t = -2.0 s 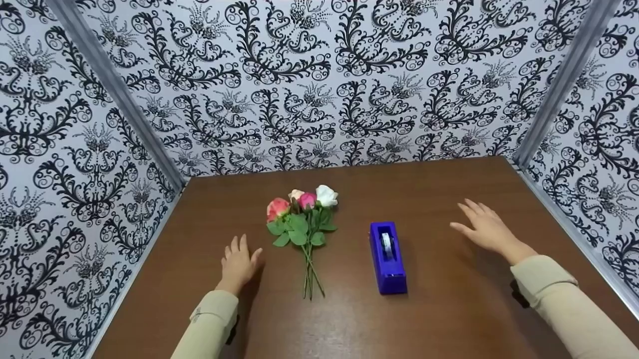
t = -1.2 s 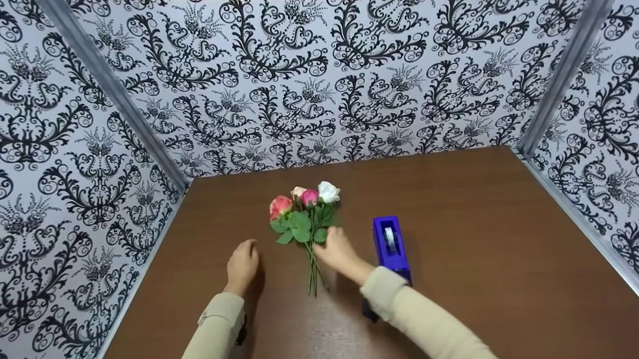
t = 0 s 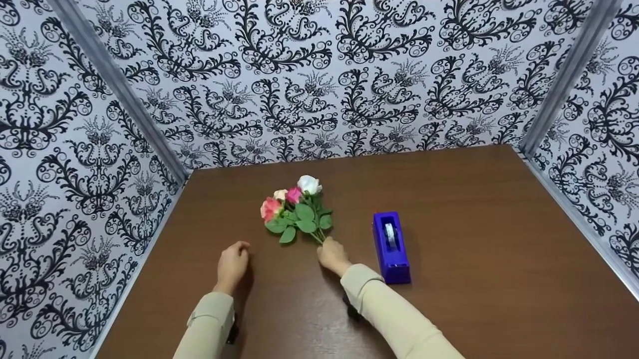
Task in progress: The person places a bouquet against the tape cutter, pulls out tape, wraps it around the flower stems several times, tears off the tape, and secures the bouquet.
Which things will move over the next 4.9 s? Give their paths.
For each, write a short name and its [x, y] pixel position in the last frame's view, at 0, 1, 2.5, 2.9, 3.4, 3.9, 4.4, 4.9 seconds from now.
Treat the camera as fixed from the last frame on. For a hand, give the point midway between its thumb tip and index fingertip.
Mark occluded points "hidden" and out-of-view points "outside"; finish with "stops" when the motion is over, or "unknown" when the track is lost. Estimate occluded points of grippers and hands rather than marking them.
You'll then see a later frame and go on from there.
bouquet of roses: [301, 214] [299, 231] [360, 308] stops
left hand: [248, 250] [290, 236] [389, 267] stops
right hand: [324, 249] [336, 261] unknown

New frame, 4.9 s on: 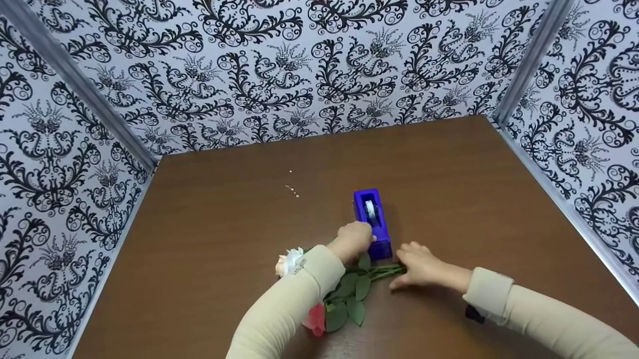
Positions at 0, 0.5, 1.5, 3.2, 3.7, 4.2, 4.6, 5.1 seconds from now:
bouquet of roses: [345, 286] [343, 292] [343, 299] [332, 266] [328, 252] [324, 252] [325, 253] [330, 230]
left hand: [374, 245] [371, 248] [372, 245] [271, 244] unknown
right hand: [397, 279] [390, 290] [398, 292] [403, 276] [401, 271] [394, 272] [398, 274] [397, 260]

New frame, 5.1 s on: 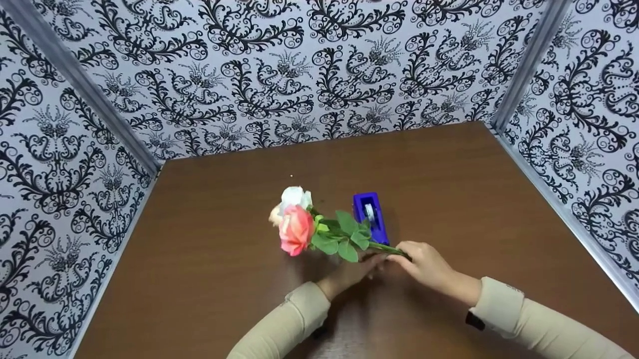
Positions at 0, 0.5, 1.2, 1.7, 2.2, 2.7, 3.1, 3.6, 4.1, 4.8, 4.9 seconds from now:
bouquet of roses: [329, 231] [332, 225] [321, 225] [322, 223] [318, 211] [312, 219] [313, 217] [316, 212] [313, 218] [312, 195] [313, 193]
left hand: [390, 259] [388, 262] [386, 254] [383, 253] [379, 249] [379, 248] [379, 250] [381, 248] [378, 249] [373, 231] [371, 232]
right hand: [395, 262] [392, 258] [395, 245] [387, 256] [386, 248] [393, 242] [391, 251] [388, 250] [386, 243] [390, 230] [391, 229]

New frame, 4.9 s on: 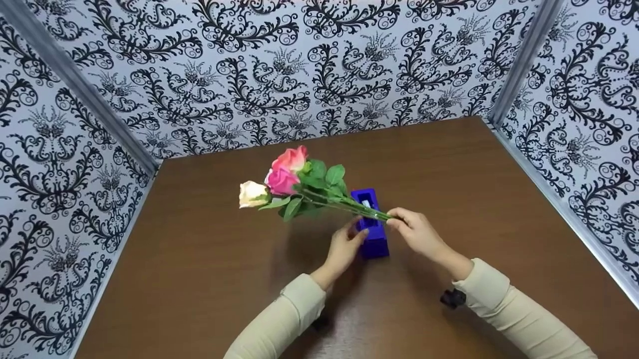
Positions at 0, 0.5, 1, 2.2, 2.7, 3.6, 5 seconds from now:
bouquet of roses: [310, 189] [311, 215] [308, 233] [309, 261] [297, 255] [323, 283] [312, 251]
left hand: [369, 228] [370, 265] [360, 249] [362, 268] [365, 268] [366, 265] [370, 259]
right hand: [388, 224] [393, 237] [392, 256] [388, 267] [383, 260] stops

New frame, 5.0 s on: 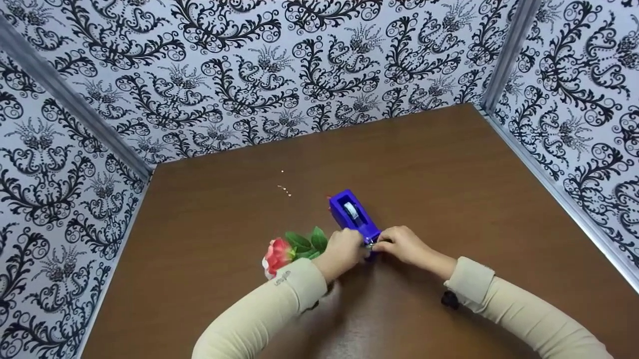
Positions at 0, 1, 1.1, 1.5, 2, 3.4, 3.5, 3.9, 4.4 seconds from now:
bouquet of roses: [306, 248] [328, 284] [329, 284] [331, 283] [336, 289] [317, 180] [312, 170] [287, 184] [285, 187]
right hand: [378, 252] [385, 250] [385, 251] [387, 253] [392, 263] [398, 204] [392, 202] [368, 201] [363, 204]

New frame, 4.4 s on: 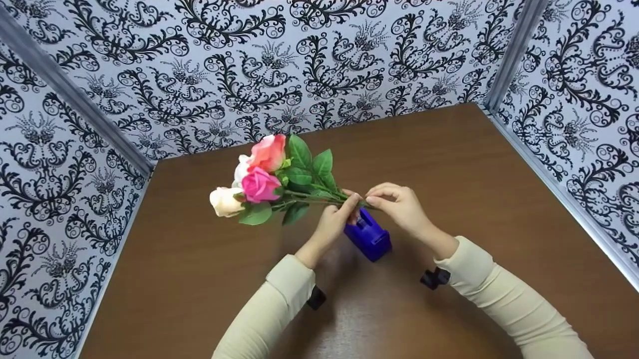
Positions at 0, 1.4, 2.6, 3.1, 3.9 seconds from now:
bouquet of roses: [289, 184] [303, 173] [271, 189] [253, 197] [259, 202]
left hand: [360, 204] [356, 222] [286, 229] [260, 231] [262, 235]

